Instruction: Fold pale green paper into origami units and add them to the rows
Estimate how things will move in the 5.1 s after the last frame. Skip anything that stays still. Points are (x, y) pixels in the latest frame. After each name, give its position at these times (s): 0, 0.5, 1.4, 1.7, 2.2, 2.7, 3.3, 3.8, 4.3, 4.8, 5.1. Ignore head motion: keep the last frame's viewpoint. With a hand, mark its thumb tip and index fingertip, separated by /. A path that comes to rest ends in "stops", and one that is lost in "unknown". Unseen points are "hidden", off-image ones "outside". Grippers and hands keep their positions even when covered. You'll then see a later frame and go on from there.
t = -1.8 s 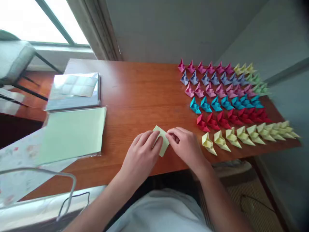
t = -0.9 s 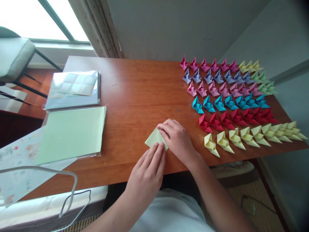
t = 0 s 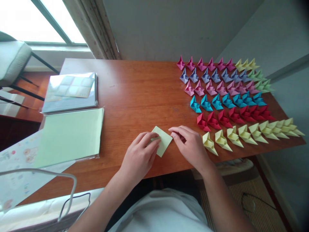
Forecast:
left hand: (156, 146)/(162, 142) (153, 144)/(161, 141) (156, 150)/(165, 142) (159, 145)/(162, 141) (158, 143)/(161, 142) (160, 143)/(162, 140) (159, 144)/(163, 139) (159, 140)/(161, 141) (160, 140)/(162, 140) (161, 141)/(163, 137) (156, 143)/(159, 137)
right hand: (174, 133)/(168, 132) (175, 141)/(165, 139) (166, 141)/(161, 143) (166, 141)/(161, 143) (169, 140)/(163, 139) (169, 139)/(166, 140) (169, 139)/(165, 141) (171, 140)/(167, 136) (168, 140)/(164, 141) stops

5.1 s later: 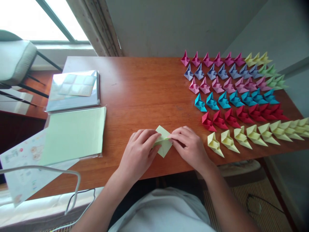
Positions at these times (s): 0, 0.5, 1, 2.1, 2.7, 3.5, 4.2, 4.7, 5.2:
pale green folded paper: (163, 140) (160, 141) (160, 142) (162, 143) (164, 142) (162, 142) (161, 142) (159, 136) (159, 136)
left hand: (158, 143)/(161, 137) (147, 143)/(149, 144) (146, 142)/(148, 145) (160, 139)/(161, 130) (159, 136)/(160, 127) (157, 136)/(159, 124) (157, 136)/(160, 128) (160, 157)/(166, 140) (166, 155)/(165, 138)
right hand: (172, 139)/(167, 140) (172, 139)/(167, 141) (172, 139)/(167, 141) (169, 138)/(166, 140) (172, 137)/(169, 136) (165, 130)/(165, 135) (164, 130)/(166, 134) (164, 130)/(166, 134) (165, 130)/(164, 130)

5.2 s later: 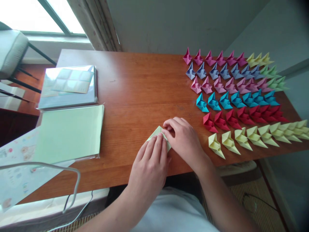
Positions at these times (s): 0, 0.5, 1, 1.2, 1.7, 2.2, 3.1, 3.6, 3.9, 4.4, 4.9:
pale green folded paper: (159, 137) (160, 137) (160, 137) (160, 136) (160, 136) (161, 141) (164, 141) (165, 146) (164, 148) (165, 141) (158, 136)
left hand: (167, 156)/(166, 138) (169, 158)/(165, 139) (183, 170)/(168, 140) (184, 173)/(173, 140) (182, 170)/(169, 140) (160, 169)/(153, 142) (160, 139)/(162, 128) (159, 136)/(161, 131) (163, 139)/(164, 134) (161, 143)/(163, 140) (157, 140)/(158, 138)
right hand: (165, 130)/(164, 130) (161, 127)/(160, 128) (161, 127)/(160, 129) (166, 124)/(161, 126) (181, 148)/(170, 138) (180, 149)/(171, 139) (178, 138)/(173, 130) (176, 138)/(173, 129) (173, 140)/(172, 142) (173, 140)/(171, 127) (169, 138)/(166, 140)

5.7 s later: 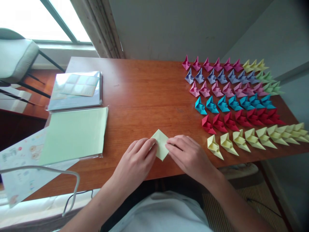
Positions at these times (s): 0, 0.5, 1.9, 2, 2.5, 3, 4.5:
pale green folded paper: (160, 144) (159, 138) stops
left hand: (153, 153)/(158, 149) (154, 141)/(157, 137) (169, 164)/(166, 142) (169, 164)/(166, 142) (172, 166)/(165, 141) (172, 164)/(165, 140) (179, 173)/(166, 141)
right hand: (171, 151)/(163, 150) (166, 140)/(164, 142) (173, 139)/(171, 143) (171, 137)/(168, 137) (163, 129)/(159, 130) stops

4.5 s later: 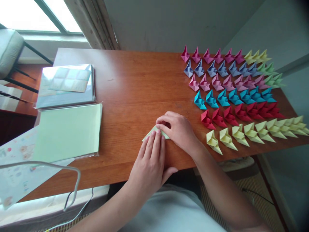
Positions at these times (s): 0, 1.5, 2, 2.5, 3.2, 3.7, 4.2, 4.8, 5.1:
pale green folded paper: (156, 133) (156, 134) (159, 133) (157, 133) (161, 143) (166, 145) (162, 131) (159, 129) (161, 130)
left hand: (178, 169)/(164, 138) (150, 157)/(141, 135) (153, 137)/(155, 123) (155, 139)/(155, 123) (161, 139)/(154, 146) (165, 144)/(162, 150) (160, 133)/(158, 135) (154, 130)/(155, 132) (155, 130)/(157, 131)
right hand: (159, 124)/(158, 127) (177, 146)/(168, 138) (169, 139)/(169, 133) (171, 139)/(169, 141) (182, 133)/(177, 136) (180, 132)/(179, 137) (164, 139)/(162, 141) (168, 139)/(164, 145) (170, 136)/(165, 138)

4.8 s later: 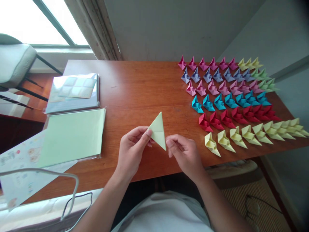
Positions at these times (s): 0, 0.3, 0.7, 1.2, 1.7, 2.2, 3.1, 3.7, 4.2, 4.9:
pale green folded paper: (158, 131) (160, 133) (162, 135) (164, 137) (164, 137) (164, 140) (162, 138) (163, 133) (158, 130) (155, 131)
left hand: (154, 132)/(154, 134) (154, 132)/(157, 133) (156, 133)/(160, 134) (158, 136)/(162, 132) (157, 136)/(163, 134) (158, 135)/(162, 133) (158, 136)/(162, 135) (162, 139)/(161, 124) (160, 140)/(161, 136) (157, 140)/(157, 147)
right hand: (166, 141)/(164, 146) (168, 137)/(164, 140) (168, 139)/(163, 139) (169, 142)/(163, 141) (169, 142)/(162, 142) (169, 144)/(162, 141) (167, 141)/(163, 141) (169, 140)/(166, 140) (166, 138)/(161, 142) (161, 140)/(161, 149)

